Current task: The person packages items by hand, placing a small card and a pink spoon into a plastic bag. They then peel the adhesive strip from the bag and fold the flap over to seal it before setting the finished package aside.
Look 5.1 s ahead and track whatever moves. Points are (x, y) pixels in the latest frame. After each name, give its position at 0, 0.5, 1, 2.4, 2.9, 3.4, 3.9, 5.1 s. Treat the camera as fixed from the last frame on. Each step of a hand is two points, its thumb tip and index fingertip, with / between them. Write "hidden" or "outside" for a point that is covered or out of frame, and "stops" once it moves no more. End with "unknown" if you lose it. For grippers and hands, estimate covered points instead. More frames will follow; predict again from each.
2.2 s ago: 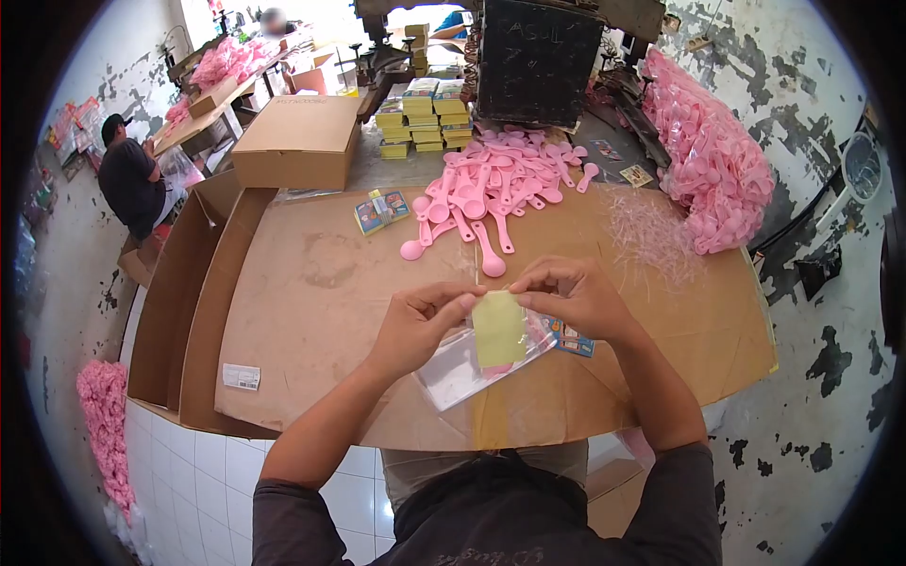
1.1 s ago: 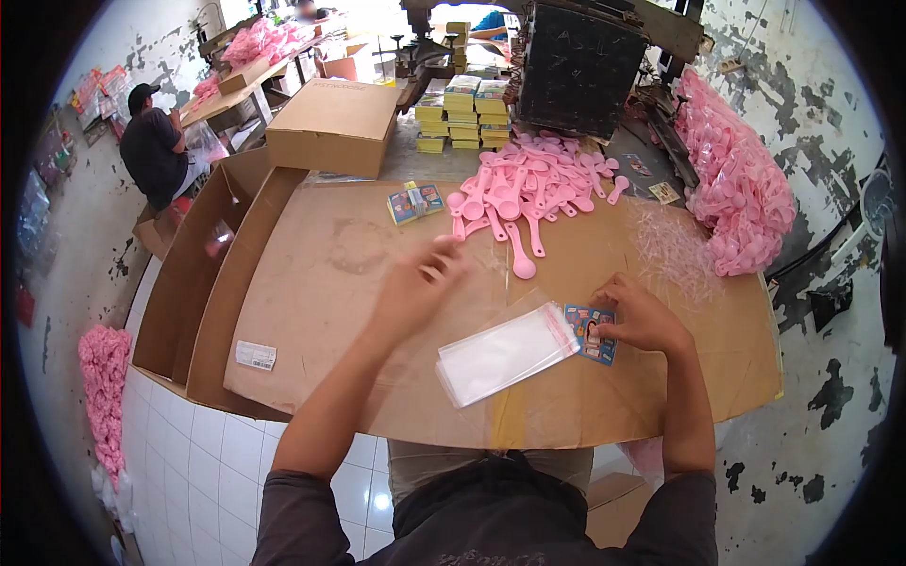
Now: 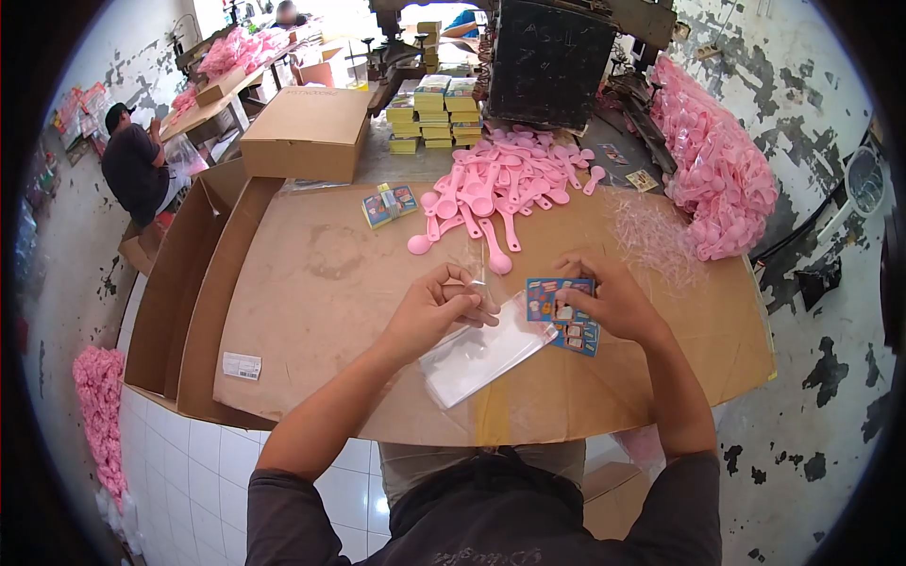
clear plastic bag: (474, 328) (470, 328) (465, 330) (462, 344) (466, 330) (473, 335) (467, 354) (499, 325)
blue picture card with yellow back: (559, 299) (536, 284) (478, 311) (454, 364) (462, 351) (475, 345) (471, 361) (500, 334)
pink plastic spoon: (494, 248) (494, 248) (494, 248) (478, 322) (480, 302) (476, 311) hidden (493, 302)
left hand: (477, 298)/(478, 284) (489, 307)/(484, 273) (482, 297)/(479, 269) (479, 296)/(493, 280) (467, 300)/(470, 252) (472, 299)/(477, 256) (483, 314)/(487, 268) (484, 295)/(491, 277)
right hand: (567, 293)/(563, 272) (541, 282)/(534, 252) (506, 284)/(501, 273) (517, 261)/(499, 255) (511, 268)/(513, 260) (507, 256)/(511, 239) (496, 267)/(495, 242) (516, 306)/(506, 286)

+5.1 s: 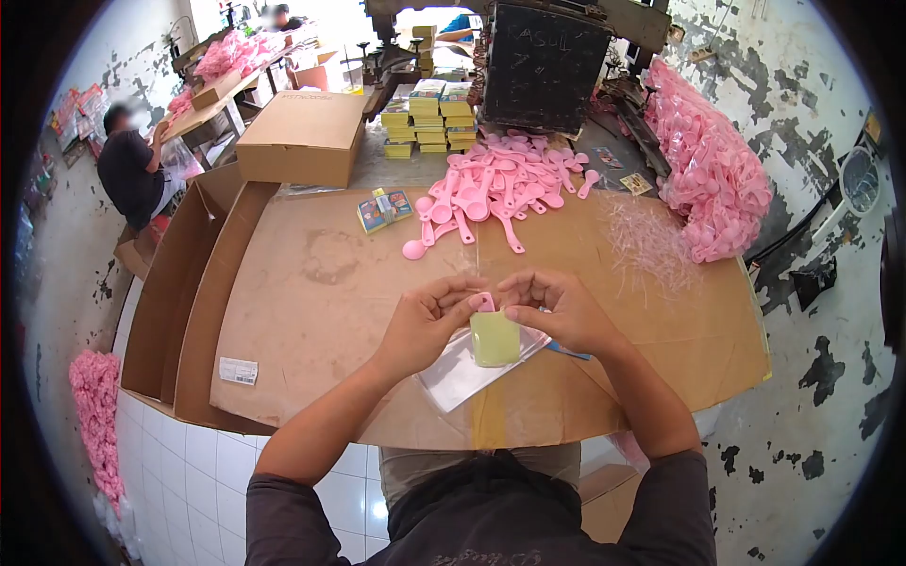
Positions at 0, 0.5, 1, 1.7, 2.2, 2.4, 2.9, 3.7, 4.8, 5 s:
pink plastic spoon: (488, 307) (488, 305) (488, 305) (492, 306) (492, 304) (493, 300) (476, 287) hidden hidden hidden
stack of clear plastic bags: (478, 364) (478, 364) (478, 364) (478, 364) (478, 364) (478, 364) (478, 364) (478, 364) (462, 301) (462, 306)
small pile of blue picture cards: (569, 350) (569, 350) (569, 350) (569, 350) (569, 350) (569, 344) (567, 332) (565, 315) (537, 273) (536, 280)
blue picture card with yellow back: hidden hidden hidden hidden hidden hidden hidden (566, 321) (541, 275) (540, 270)
left hand: (479, 300)/(486, 282) (473, 301)/(485, 288) (467, 298)/(481, 289) (481, 309)/(490, 293) (483, 308)/(490, 288) (486, 313)/(488, 287) (468, 306)/(474, 300) (340, 218)/(343, 210) (465, 279)/(457, 259) (458, 270)/(455, 258)
right hand: (511, 311)/(501, 290) (518, 298)/(509, 289) (526, 300)/(512, 297) (523, 303)/(513, 283) (516, 319)/(504, 288) (515, 318)/(506, 289) (507, 310)/(501, 281) (594, 338)/(593, 304) (540, 283)/(542, 252) (541, 274)/(544, 249)

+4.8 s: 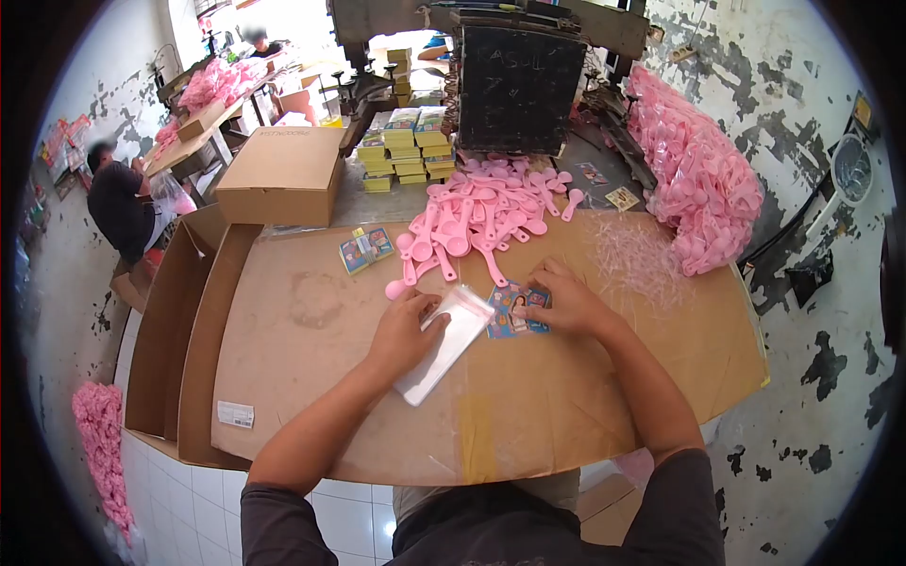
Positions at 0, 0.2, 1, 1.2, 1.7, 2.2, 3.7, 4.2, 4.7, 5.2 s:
clear plastic bag: (444, 341) (445, 337) (444, 349) (444, 353) (451, 360) (454, 349) (451, 371) (474, 346) (461, 350) (458, 353)
blue picture card with yellow back: (525, 308) (524, 304) (508, 297) (503, 303) (487, 332) (456, 348) (457, 375) (475, 351) (462, 356) (458, 357)
pink plastic spoon: (490, 262) (490, 262) (490, 262) (490, 262) (490, 262) (483, 255) (447, 374) (447, 378) (447, 381) (446, 385)
left hand: (448, 320)/(439, 299) (439, 311)/(436, 299) (460, 325)/(452, 297) (461, 331)/(454, 300) (475, 348)/(474, 312) (462, 327)/(466, 311) (464, 335)/(480, 319) (469, 354)/(473, 320) (466, 336)/(473, 310) (464, 339)/(468, 323)
right hand: (524, 317)/(525, 284) (524, 309)/(527, 282) (513, 297)/(516, 270) (511, 302)/(509, 277) (497, 318)/(499, 293) (497, 269)/(499, 261) (478, 342)/(467, 339) (478, 323)/(474, 315) (468, 319)/(472, 310) (469, 313)/(465, 306)

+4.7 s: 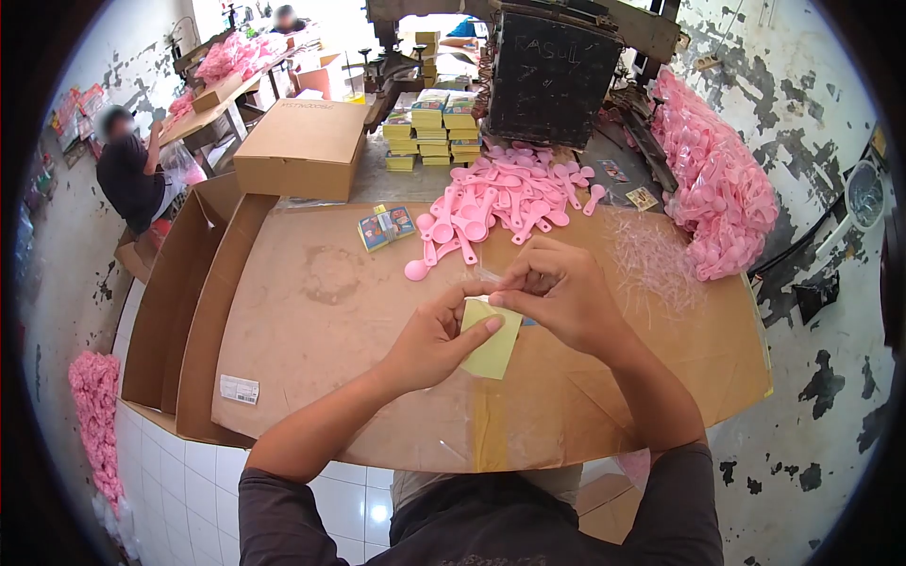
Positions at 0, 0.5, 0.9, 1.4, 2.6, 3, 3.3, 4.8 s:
clear plastic bag: (488, 334) (486, 336) (480, 327) (475, 350) (477, 331) (497, 325) (498, 325) (490, 315)
blue picture card with yellow back: (488, 340) (486, 340) (480, 340) (475, 359) (477, 339) (497, 331) (498, 331) (490, 316)
pink plastic spoon: (473, 365) (473, 369) hidden hidden hidden hidden (497, 361) (488, 347)
left hand: (493, 320)/(500, 294) (490, 322)/(494, 307) (482, 308)/(492, 283) (490, 327)/(482, 271) (477, 293)/(482, 277) (479, 299)/(484, 295) (477, 303)/(483, 295) (464, 289)/(469, 274)
right hand: (500, 302)/(503, 293) (502, 295)/(499, 288) (502, 285)/(504, 268) (494, 309)/(490, 288) (495, 322)/(485, 296) (514, 298)/(506, 290) (520, 298)/(510, 293) (510, 317)/(497, 295)

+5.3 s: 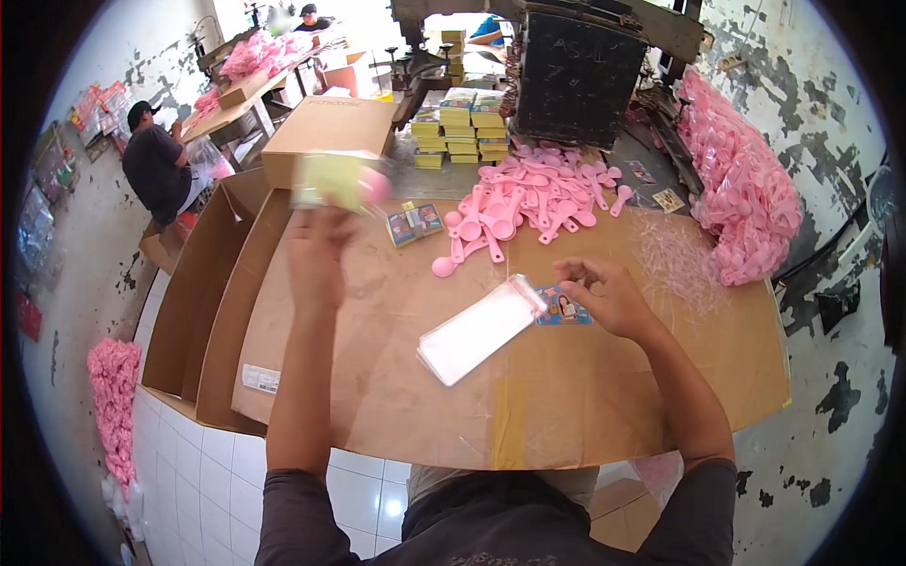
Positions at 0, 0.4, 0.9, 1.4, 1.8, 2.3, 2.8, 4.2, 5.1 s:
clear plastic bag: (480, 328) (480, 328) (490, 311) (482, 316) (482, 329) (482, 338) (487, 339) (494, 333) (496, 329)
blue picture card with yellow back: (565, 303) (564, 301) (565, 299) (553, 304) (552, 286) (540, 289) (527, 306) (499, 325) (493, 341)
pink plastic spoon: hidden hidden hidden hidden hidden hidden hidden (540, 264) (487, 341)
left hand: (327, 200)/(332, 188) (475, 294)/(466, 270) (479, 293)/(475, 284) (483, 297)/(479, 287) (493, 296)/(501, 295) (500, 305)/(505, 305) (502, 311)/(505, 308) (502, 306)/(506, 300) (502, 306)/(509, 313)
right hand: (566, 288)/(560, 266) (581, 310)/(579, 283) (577, 303)/(579, 283) (571, 303)/(570, 288) (571, 282)/(567, 264) (563, 270)/(556, 255) (543, 288)/(536, 270) (540, 274)/(547, 215) (535, 282)/(526, 272)

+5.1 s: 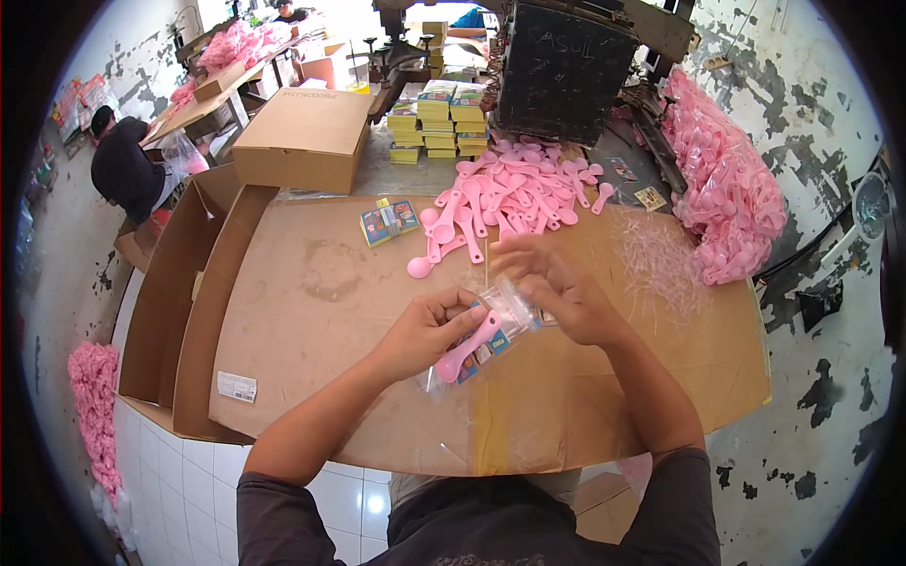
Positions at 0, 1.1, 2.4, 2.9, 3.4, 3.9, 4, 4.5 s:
clear plastic bag: (477, 337) (487, 344) (493, 364) (495, 387) stops
blue picture card with yellow back: (474, 348) (489, 352) (487, 383) (489, 403) (489, 400) stops
pink plastic spoon: (467, 348) (476, 378) hidden hidden hidden hidden hidden hidden
left hand: (483, 312)/(490, 318) (485, 321)/(501, 317) (494, 336)/(502, 296) (504, 356)/(514, 312) (499, 355)/(510, 310) (499, 353)/(507, 313) (500, 354)/(509, 312) (505, 349)/(513, 307)
right hand: (519, 287)/(509, 277) (508, 316)/(502, 306) (545, 298)/(544, 284) (533, 290)/(533, 280) (516, 331)/(522, 317) (514, 325)/(521, 318) (517, 322)/(523, 316) (532, 324)/(542, 313)

